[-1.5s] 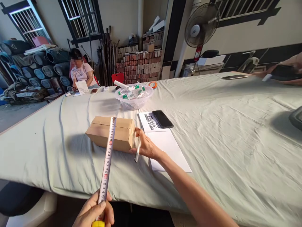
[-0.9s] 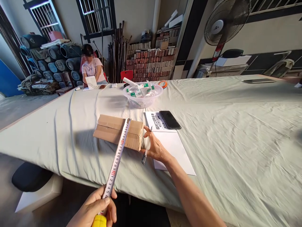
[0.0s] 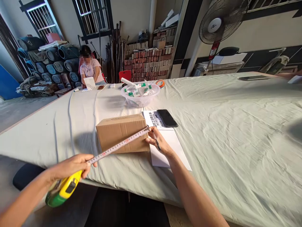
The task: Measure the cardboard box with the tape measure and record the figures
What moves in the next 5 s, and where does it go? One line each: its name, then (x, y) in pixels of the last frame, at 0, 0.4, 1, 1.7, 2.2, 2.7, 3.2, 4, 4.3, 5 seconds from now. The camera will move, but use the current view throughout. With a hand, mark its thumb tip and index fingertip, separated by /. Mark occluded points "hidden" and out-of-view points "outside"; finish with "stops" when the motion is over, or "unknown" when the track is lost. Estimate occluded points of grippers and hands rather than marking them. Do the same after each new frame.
brown cardboard box: (122, 134) (124, 137) (126, 129) (127, 122) (120, 123) (117, 123) stops
yellow and green tape measure: (64, 189) (61, 153) (83, 183) (124, 203) (121, 205) (143, 180) (138, 170) stops
ballpoint pen: (156, 141) (156, 143) (156, 138) (160, 133) (139, 141) (174, 134) (169, 143) stops
left hand: (93, 166)/(95, 169) (83, 146)/(88, 147) (102, 159)/(103, 161) (131, 169)/(132, 173) (129, 173)/(130, 178) (145, 154)/(149, 150) (148, 152)/(148, 152) stops
right hand: (145, 139)/(149, 134) (144, 140)/(149, 135) (147, 133)/(151, 134) (151, 129)/(154, 134) (132, 138)/(139, 133) (161, 127)/(157, 131) (156, 141)/(157, 145) stops

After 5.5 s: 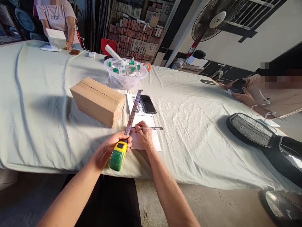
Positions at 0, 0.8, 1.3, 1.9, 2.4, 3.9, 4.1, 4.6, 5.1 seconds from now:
brown cardboard box: (98, 102) (98, 102) (98, 102) (98, 102) (98, 102) (98, 102) (98, 102) (98, 105) (96, 108)
yellow and green tape measure: (118, 156) (118, 155) (118, 156) (118, 156) (118, 156) (119, 160) (115, 174) (86, 192) (79, 196)
ballpoint pen: (149, 128) (150, 128) (149, 128) (149, 128) (149, 128) (157, 130) (155, 131) (122, 127) (121, 129)
left hand: (131, 136)/(130, 138) (131, 136)/(131, 136) (132, 136)/(131, 137) (131, 136)/(131, 137) (131, 137)/(132, 137) (131, 139)/(133, 135) (127, 147)/(130, 146) (97, 163)/(101, 162) (90, 173)/(96, 171)
right hand: (137, 125)/(137, 129) (138, 125)/(139, 129) (138, 125)/(138, 129) (138, 126)/(139, 130) (139, 126)/(139, 129) (146, 120)/(143, 122) (144, 119)/(142, 122) (114, 129)/(125, 118) (117, 128)/(123, 117)

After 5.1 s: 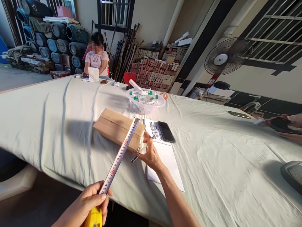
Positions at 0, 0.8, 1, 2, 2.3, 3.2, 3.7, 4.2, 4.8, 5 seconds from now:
brown cardboard box: (119, 130) (118, 134) (118, 133) (125, 140) (125, 140) (134, 127) (131, 128) (123, 128) stops
yellow and green tape measure: (94, 218) outside outside (59, 140) (64, 135) (112, 215) (104, 219) (123, 218) (137, 184) (137, 187)
ballpoint pen: (139, 154) (139, 154) (139, 154) (149, 157) (149, 157) (157, 144) (148, 148) (187, 156) (170, 162) (170, 162)
left hand: (107, 194)/(112, 195) (105, 201)/(109, 203) (108, 198)/(111, 201) (80, 137)/(82, 142) (84, 131)/(84, 135) (125, 180)/(125, 181) (117, 182)/(118, 183) (134, 182)/(138, 177) (150, 164)/(148, 166) (149, 165)/(147, 166)
right hand: (135, 152)/(142, 142) (135, 153)/(142, 144) (135, 153)/(142, 144) (142, 156)/(149, 146) (142, 156)/(149, 147) (152, 143)/(155, 144) (144, 147)/(152, 144) (176, 145)/(166, 142) (155, 156)/(155, 158) (154, 157)/(155, 159)

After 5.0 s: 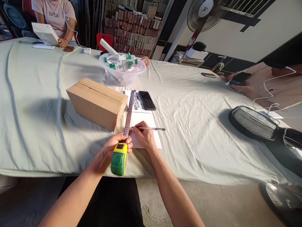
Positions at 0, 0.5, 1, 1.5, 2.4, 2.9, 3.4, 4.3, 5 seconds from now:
yellow and green tape measure: (119, 159) (119, 159) (119, 160) (119, 160) (119, 161) (119, 160) (119, 161) (110, 196) (71, 200)
ballpoint pen: (150, 129) (149, 128) (150, 129) (152, 129) (152, 129) (151, 129) (151, 129) (161, 135) (121, 128)
left hand: (130, 136)/(128, 138) (130, 136)/(127, 138) (131, 137)/(129, 138) (131, 137)/(131, 137) (131, 138)/(130, 137) (131, 138)/(130, 138) (131, 139)/(130, 138) (131, 171)/(140, 169) (85, 170)/(91, 166)
right hand: (135, 128)/(136, 129) (135, 127)/(135, 129) (135, 127)/(136, 129) (137, 128)/(137, 129) (137, 128)/(138, 130) (137, 128)/(137, 130) (137, 128)/(138, 130) (145, 124)/(145, 124) (110, 130)/(122, 118)

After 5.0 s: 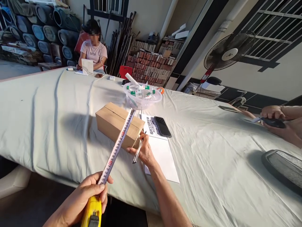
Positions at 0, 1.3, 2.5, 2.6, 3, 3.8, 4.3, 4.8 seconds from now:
brown cardboard box: (119, 126) (126, 135) (127, 139) (128, 140) (128, 138) (136, 125) (133, 125) (123, 124)
yellow and green tape measure: (93, 212) (58, 205) (54, 140) (55, 136) (57, 140) (112, 212) (109, 218) (129, 207)
ballpoint pen: (139, 149) (158, 155) (157, 155) (157, 155) (158, 155) (163, 147) (157, 150) (173, 153)
left hand: (107, 184)/(112, 182) (95, 173)/(98, 175) (78, 138)/(85, 141) (80, 135)/(86, 138) (81, 137)/(88, 139) (125, 177)/(125, 174) (122, 181)/(123, 180) (137, 175)/(139, 172)
right hand: (128, 149)/(140, 140) (148, 149)/(150, 142) (145, 150)/(145, 141) (145, 150)/(145, 141) (147, 148)/(146, 141) (155, 138)/(152, 140) (148, 141)/(150, 139) (166, 138)/(159, 136)

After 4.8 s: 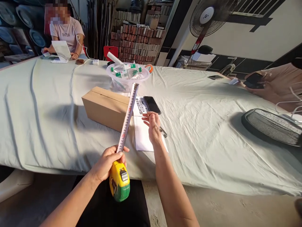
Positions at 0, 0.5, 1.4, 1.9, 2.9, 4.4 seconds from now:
yellow and green tape measure: (119, 181) (131, 159) (128, 162) stops
ballpoint pen: (159, 127) (159, 135) (154, 134) stops
left hand: (125, 153)/(127, 151) (136, 139)/(137, 138) (136, 141)/(136, 140) stops
right hand: (151, 114)/(146, 114) (142, 129)/(141, 134) (140, 129)/(141, 136) (141, 129)/(141, 136) (143, 129)/(143, 136) (143, 129)/(143, 136)

